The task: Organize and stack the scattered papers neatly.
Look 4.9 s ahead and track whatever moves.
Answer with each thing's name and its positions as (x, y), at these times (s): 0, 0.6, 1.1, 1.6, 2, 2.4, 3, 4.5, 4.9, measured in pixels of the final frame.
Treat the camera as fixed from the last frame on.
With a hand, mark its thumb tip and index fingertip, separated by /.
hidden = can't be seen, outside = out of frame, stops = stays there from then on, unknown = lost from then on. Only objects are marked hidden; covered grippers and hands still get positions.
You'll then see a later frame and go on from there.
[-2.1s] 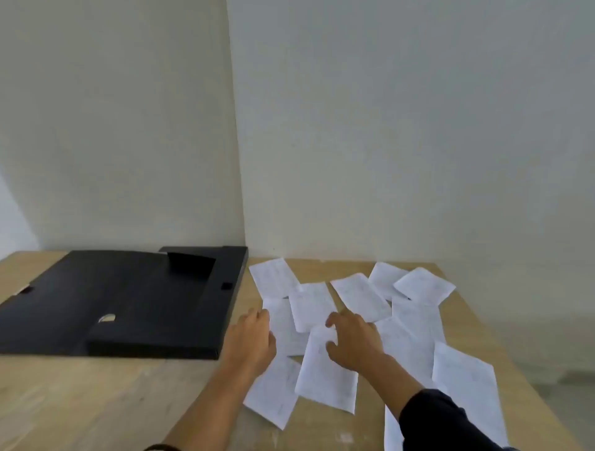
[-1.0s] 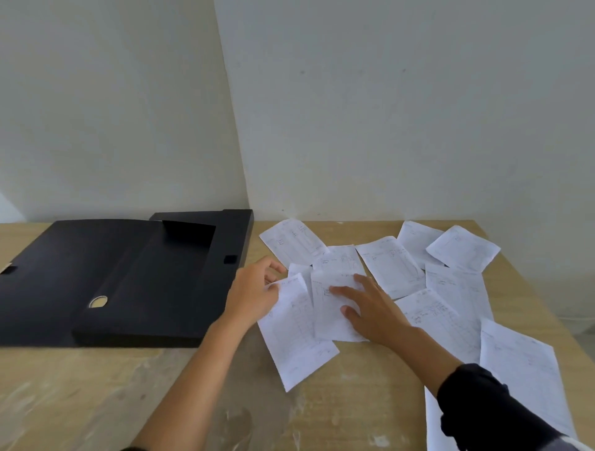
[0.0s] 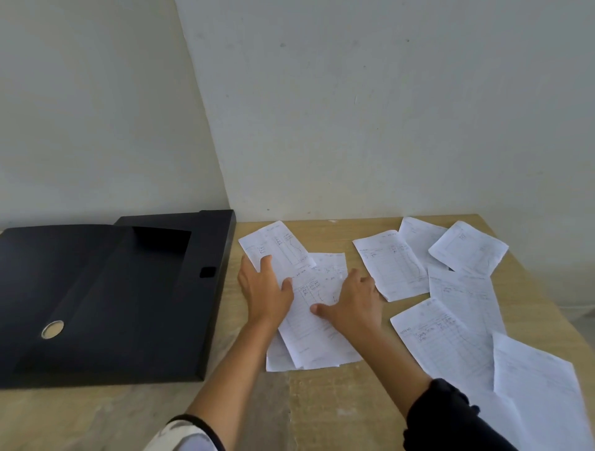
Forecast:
white paper receipts: (311, 312) (309, 312) (299, 319) (332, 297) (313, 296) (319, 306) (387, 342) (427, 338) (433, 278)
left hand: (289, 278)/(272, 259) (279, 279)/(269, 260) (267, 280)/(266, 273) (268, 286)/(271, 278) (298, 291)/(276, 272) (309, 316)/(281, 271) (343, 337)/(335, 315) (407, 346)/(380, 304) (400, 297)/(377, 271)
right hand: (310, 306)/(352, 277) (331, 311)/(342, 285) (304, 322)/(332, 297) (337, 292)/(356, 276) (317, 286)/(347, 263) (394, 317)/(381, 290) (440, 360)/(434, 325) (444, 343)/(453, 326) (459, 271)/(465, 265)

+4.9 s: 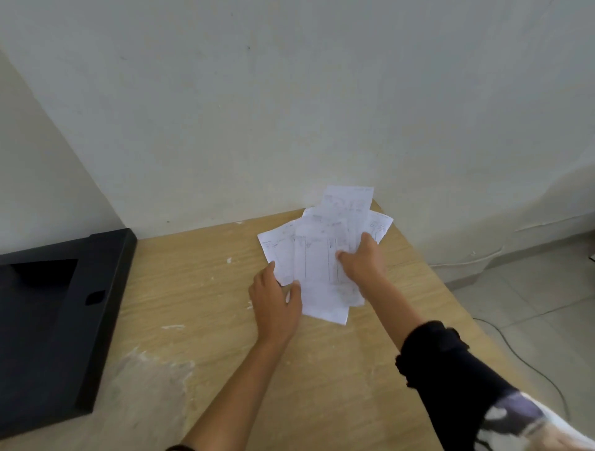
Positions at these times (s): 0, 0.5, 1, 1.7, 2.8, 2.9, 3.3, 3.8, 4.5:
white paper receipts: (325, 259) (313, 256) (313, 259) (260, 224) (247, 272) (249, 273) (258, 270) stops
left hand: (294, 282)/(274, 262) (297, 260)/(273, 240) (296, 252)/(275, 228) (236, 239)/(225, 219) (237, 275)/(232, 258) (237, 275)/(234, 258) (236, 276)/(231, 263) (230, 273)/(235, 271) (231, 273)/(242, 263)
right hand: (342, 249)/(349, 242) (318, 249)/(339, 230) (322, 237)/(330, 238) (264, 221)/(278, 199) (281, 273)/(256, 223) (281, 268)/(254, 223) (285, 261)/(278, 246) (274, 270)/(271, 250) (277, 267)/(264, 256)

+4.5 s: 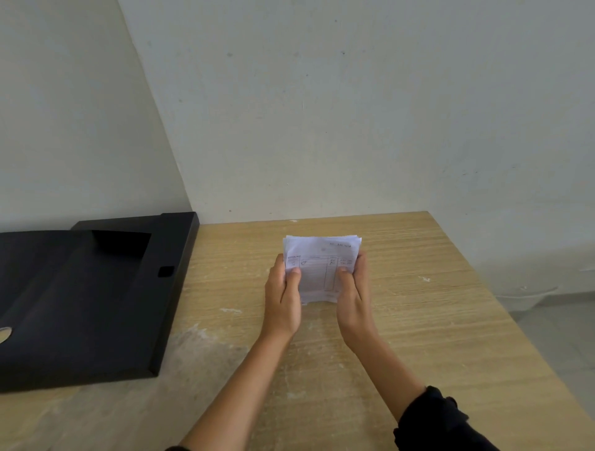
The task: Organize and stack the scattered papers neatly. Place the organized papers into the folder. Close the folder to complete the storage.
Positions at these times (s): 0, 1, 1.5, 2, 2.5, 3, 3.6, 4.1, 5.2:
white paper receipts: (321, 268) (186, 272) (83, 259) (94, 275) (110, 280) (121, 278) (126, 279) (116, 282) (116, 282)
black box folder: (82, 302) (82, 302) (82, 302) (82, 302) (82, 302) (82, 302) (82, 302) (82, 302) (115, 278)
left hand: (297, 267)/(309, 259) (156, 274)/(177, 262) (51, 264)/(64, 251) (67, 290)/(76, 277) (87, 287)/(87, 275) (113, 272)/(122, 277) (119, 314)/(119, 294) (6, 329)/(19, 315) outside
right hand: (343, 268)/(334, 256) (220, 267)/(204, 256) (116, 245)/(117, 242) (117, 265)/(137, 247) (136, 281)/(144, 264) (150, 283)/(150, 266) (146, 282)/(149, 264) (75, 337)/(72, 322) (45, 367)/(41, 352)

